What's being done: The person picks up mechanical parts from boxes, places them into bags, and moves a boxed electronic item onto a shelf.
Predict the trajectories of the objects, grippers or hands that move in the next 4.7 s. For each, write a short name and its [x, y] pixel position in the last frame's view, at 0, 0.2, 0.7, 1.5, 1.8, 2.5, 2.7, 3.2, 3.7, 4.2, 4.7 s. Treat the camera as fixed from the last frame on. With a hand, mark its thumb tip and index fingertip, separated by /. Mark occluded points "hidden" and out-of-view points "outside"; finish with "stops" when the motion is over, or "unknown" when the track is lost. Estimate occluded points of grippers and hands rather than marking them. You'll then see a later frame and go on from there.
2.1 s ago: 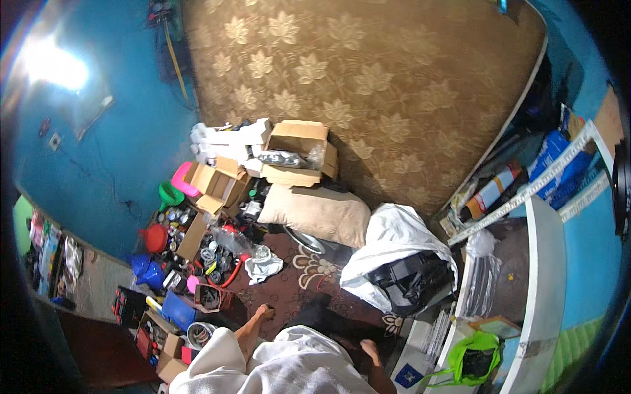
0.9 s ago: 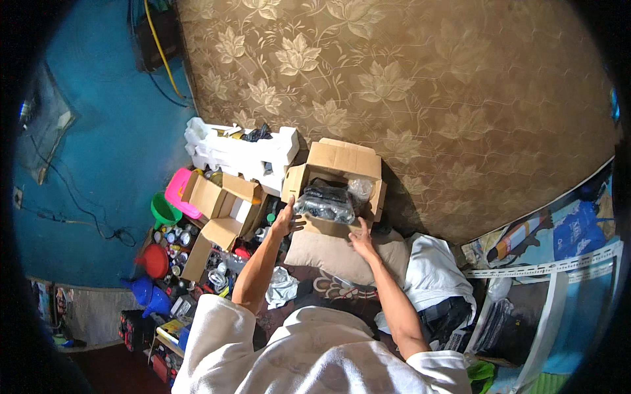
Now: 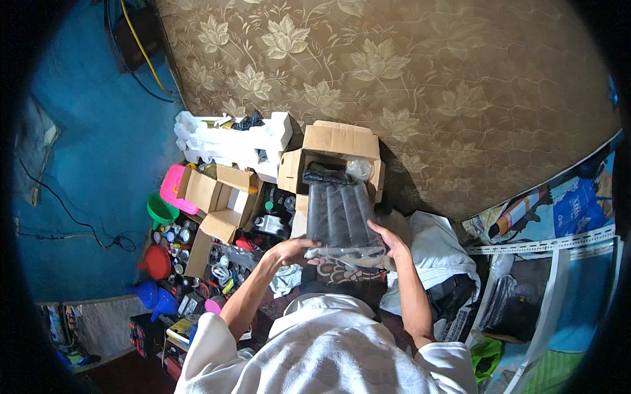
plastic-wrapped pack of dark tubes: [342, 223] [343, 230] [356, 250] [442, 346] [463, 334] [506, 304] [507, 300] [510, 296] [507, 299] stops
left hand: [319, 244]/[324, 246] [318, 259]/[323, 252] [331, 258]/[335, 255] [425, 344]/[423, 337] [448, 312]/[442, 297] [495, 291]/[490, 279] [498, 289]/[495, 276] [488, 289]/[496, 276] [490, 294]/[496, 293] [472, 310]/[479, 303] [337, 331]/[336, 325]
right hand: [371, 221]/[361, 230] [371, 242]/[369, 241] [391, 272]/[386, 261] [416, 370]/[424, 362] [444, 360]/[442, 353] [480, 332]/[481, 333] [485, 324]/[485, 327] [484, 317]/[497, 318] [478, 318]/[493, 319] [478, 321]/[489, 321] [398, 357]/[400, 354]

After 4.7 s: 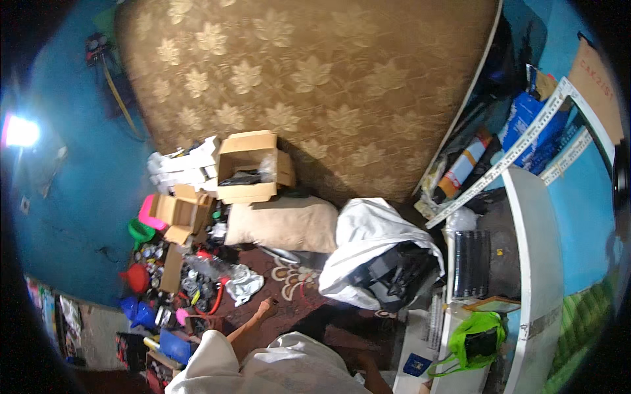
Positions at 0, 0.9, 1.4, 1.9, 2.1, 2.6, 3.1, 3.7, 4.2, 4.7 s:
flat black plastic package: [241, 178] [241, 178] [241, 178] [251, 166] [239, 176] [230, 171] [246, 193] [327, 303] [382, 290] [448, 258]
left hand: [272, 314]/[273, 311] [223, 254]/[220, 248] [235, 197]/[235, 181] [239, 170]/[243, 167] [231, 194]/[237, 189] [235, 172]/[236, 172] [239, 199]/[246, 198] [305, 304]/[309, 298] [365, 293]/[365, 292] [428, 254]/[430, 243]
right hand: [354, 348]/[358, 345] [266, 227]/[268, 217] [253, 209]/[256, 196] [262, 187]/[272, 192] [265, 171]/[251, 181] [240, 201]/[242, 189] [253, 213]/[266, 213] [320, 330]/[331, 325] [368, 334]/[380, 331] [445, 292]/[457, 294]

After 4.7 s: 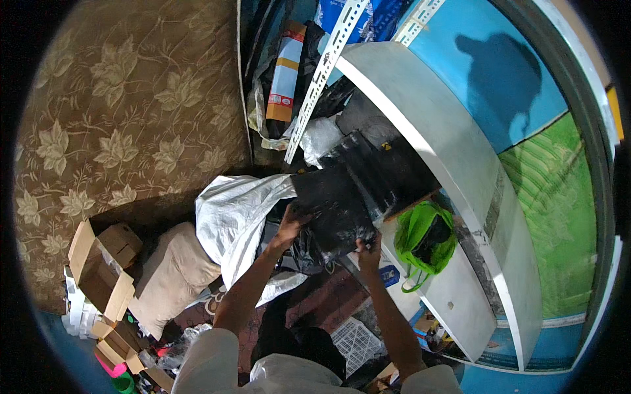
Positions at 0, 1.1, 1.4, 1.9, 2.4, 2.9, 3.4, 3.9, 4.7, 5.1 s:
flat black plastic package: [333, 211] [360, 159] [364, 163] stops
clear bag with orange parts: [111, 258] [111, 258] [111, 258] [111, 258] [111, 258] [111, 258] [126, 252] [105, 276] [207, 323] [277, 324]
left hand: [308, 218]/[301, 202] [342, 189]/[354, 170] [328, 222]/[331, 206] [237, 363]/[238, 362] [198, 362]/[196, 359] [124, 319]/[122, 314] [115, 301]/[111, 296] [116, 302]/[108, 279] [187, 346]/[183, 338] [277, 358]/[258, 342]
right hand: [359, 239]/[373, 228] [364, 197]/[369, 174] [342, 227]/[354, 208] [300, 331]/[300, 322] [244, 311]/[244, 302] [131, 270]/[129, 263] [132, 264]/[134, 259] [110, 287]/[109, 279] [223, 347]/[224, 323] [278, 355]/[298, 339]

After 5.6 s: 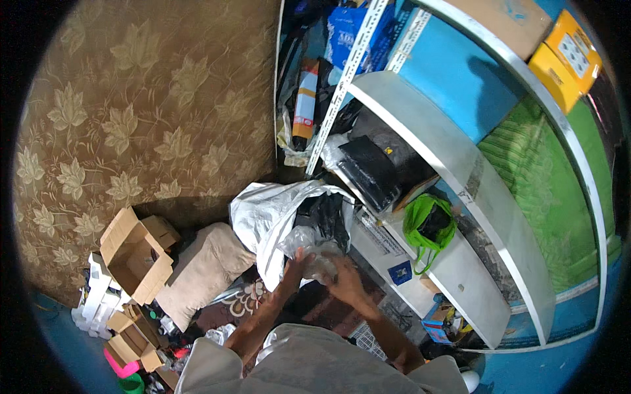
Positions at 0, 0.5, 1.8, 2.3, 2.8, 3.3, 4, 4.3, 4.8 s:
clear bag with orange parts: [311, 254] [318, 241] [368, 149] [355, 152] stops
left hand: [313, 258]/[309, 247] [310, 247]/[312, 239] [365, 167]/[366, 152] [324, 241]/[308, 229] outside [329, 393]/outside outside [197, 372]/[204, 373] [191, 361]/[201, 364]
right hand: [325, 274]/[327, 252] [329, 240]/[336, 225] [373, 163]/[375, 152] [340, 238]/[340, 226] [326, 289]/[326, 287] [228, 347]/[223, 344] [208, 349]/[202, 338] [201, 355]/[191, 341] [201, 357]/[194, 349]

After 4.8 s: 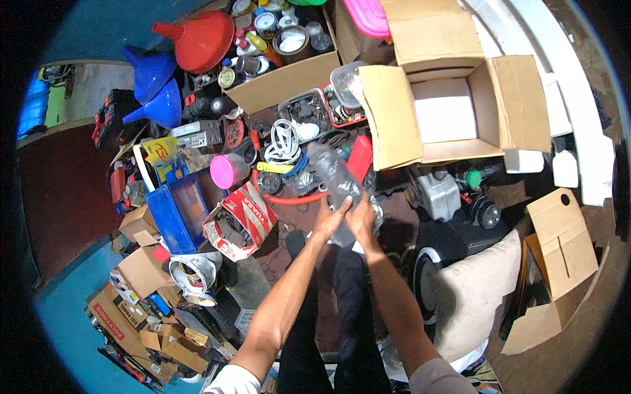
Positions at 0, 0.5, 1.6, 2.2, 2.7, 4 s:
dark part in clear plastic bag: [337, 187] [338, 237] outside outside outside outside
left hand: [349, 196]/[333, 193] [325, 243]/[324, 231] outside outside outside outside
right hand: [349, 205]/[365, 191] [333, 300]/[337, 274] outside outside outside outside

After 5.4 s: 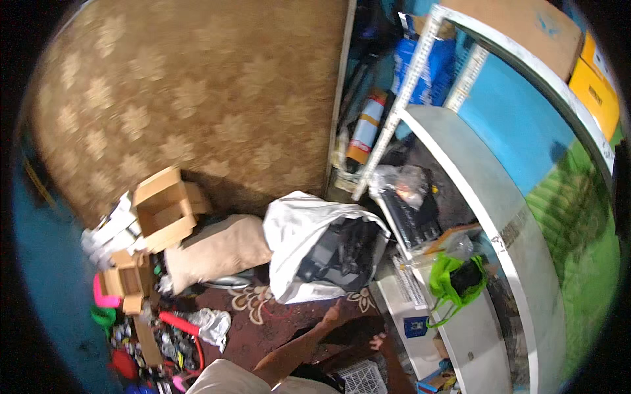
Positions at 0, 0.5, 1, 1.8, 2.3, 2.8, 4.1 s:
left hand: [350, 313]/[349, 299] [239, 381]/[236, 379] outside outside [192, 378]/[196, 379] [216, 393]/outside [209, 384]/[204, 385]
right hand: [377, 335]/[378, 326] [326, 364]/[327, 352] [267, 356]/[264, 349] [200, 327]/[196, 321] [177, 320]/[177, 319] [195, 366]/[196, 358] [201, 373]/[200, 369]

